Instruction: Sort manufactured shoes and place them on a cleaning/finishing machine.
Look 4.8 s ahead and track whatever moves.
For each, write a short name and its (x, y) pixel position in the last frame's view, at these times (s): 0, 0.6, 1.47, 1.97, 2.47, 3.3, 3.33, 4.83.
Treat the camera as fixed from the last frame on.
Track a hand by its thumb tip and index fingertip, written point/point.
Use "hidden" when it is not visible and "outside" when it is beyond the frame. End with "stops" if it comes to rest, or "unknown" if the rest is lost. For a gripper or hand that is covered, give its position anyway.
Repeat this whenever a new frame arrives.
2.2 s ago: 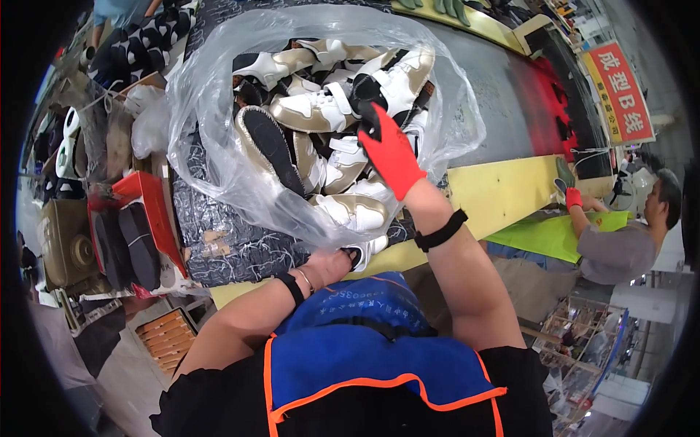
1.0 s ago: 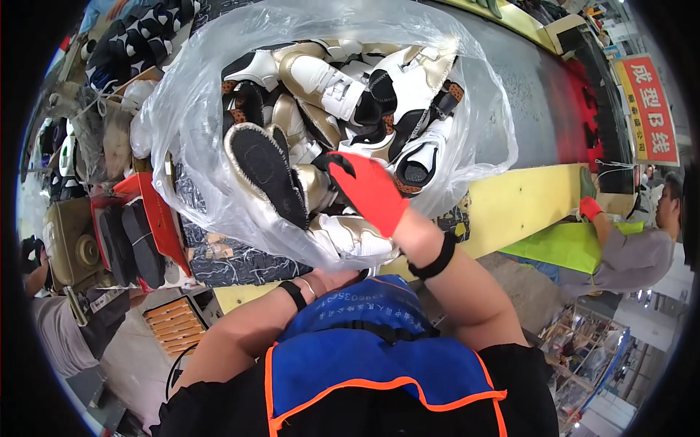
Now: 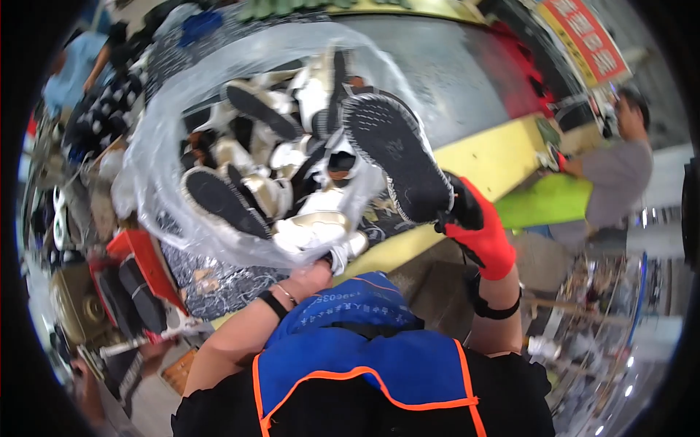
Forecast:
white and gold sneaker: (346, 251) (449, 280) (418, 236) (368, 196) (356, 184) (360, 176) (355, 173) (351, 190)
white and gold sneaker: (396, 153) (461, 308) (410, 263) (373, 225) (376, 208) (373, 203) (368, 199) (367, 217)
white and gold sneaker: hidden outside outside outside outside (460, 419) (458, 414) (478, 359)
white and gold sneaker: hidden (498, 415) (498, 415) (498, 415) (498, 415) (504, 415) (505, 412) (489, 311)
left hand: (338, 269)/(338, 256) (439, 315)/(451, 301) (398, 262)/(393, 249) (354, 230)/(350, 213) (357, 218)/(348, 211) (355, 205)/(348, 198) (350, 206)/(344, 198) (344, 226)/(339, 216)
right hand: (442, 225)/(439, 177) (484, 304)/(504, 298) (458, 348)/(472, 335) outside outside (478, 426)/(483, 430) (481, 420)/(484, 424) (498, 329)/(506, 324)

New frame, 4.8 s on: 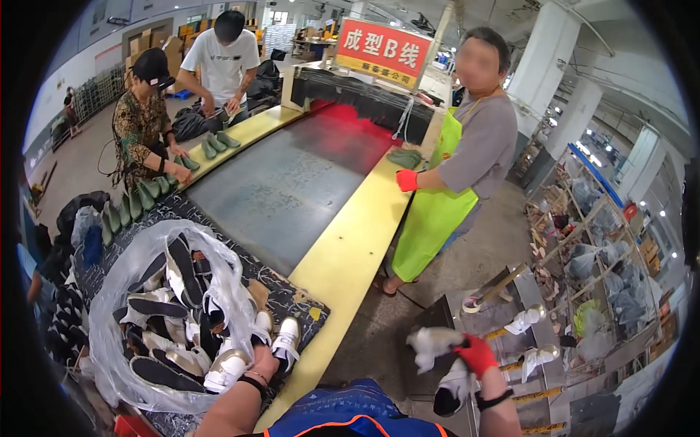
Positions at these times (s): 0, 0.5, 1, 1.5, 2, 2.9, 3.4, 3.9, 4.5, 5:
white and gold sneaker: (260, 331) (262, 336) (255, 344) (249, 342) (272, 340) (396, 378) (385, 380) (387, 382) (412, 397) (581, 383)
white and gold sneaker: (285, 344) (286, 348) (279, 359) (273, 354) (295, 352) (395, 398) (564, 413) (543, 429) stops
white and gold sneaker: (452, 388) (321, 281) (312, 294) (298, 209) stops
white and gold sneaker: (433, 345) (270, 196) (242, 175) (242, 175) (242, 175) (242, 175) (242, 175) (242, 175) (242, 175) hidden
left hand: (274, 361)/(266, 355) (273, 368)/(267, 365) (266, 368)/(256, 367) (267, 368)/(259, 369) (286, 366)/(272, 366) (358, 400)/(346, 384) (347, 388)/(342, 377) (369, 392)/(361, 379) (373, 414)/(376, 409) (377, 395)/(383, 391)
right hand: (455, 351)/(463, 340) (335, 248)/(347, 238) (331, 269)/(334, 270) (336, 332)/(335, 332) (304, 377)/(308, 345) (393, 406)/(406, 392) (545, 423)/(558, 414) (444, 398)/(452, 391) (378, 387)/(380, 380) (565, 396)/(578, 388)

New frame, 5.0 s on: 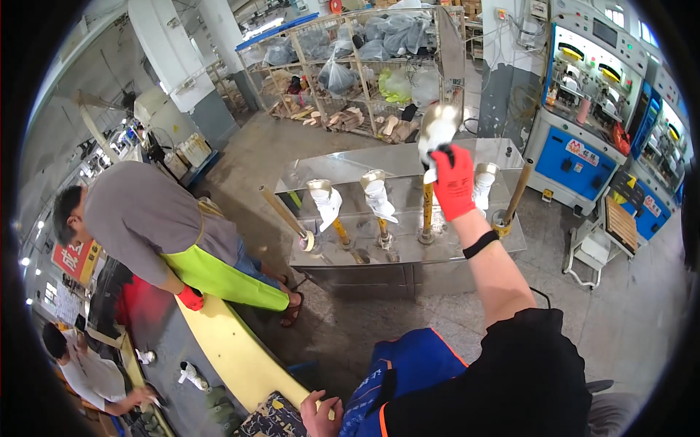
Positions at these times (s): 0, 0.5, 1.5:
white and gold sneaker: (437, 133) (425, 190) (351, 253)
left hand: (337, 402)/(332, 397) outside outside
right hand: (438, 171)/(433, 153) (428, 206)/(421, 194) (266, 329)/(258, 320)

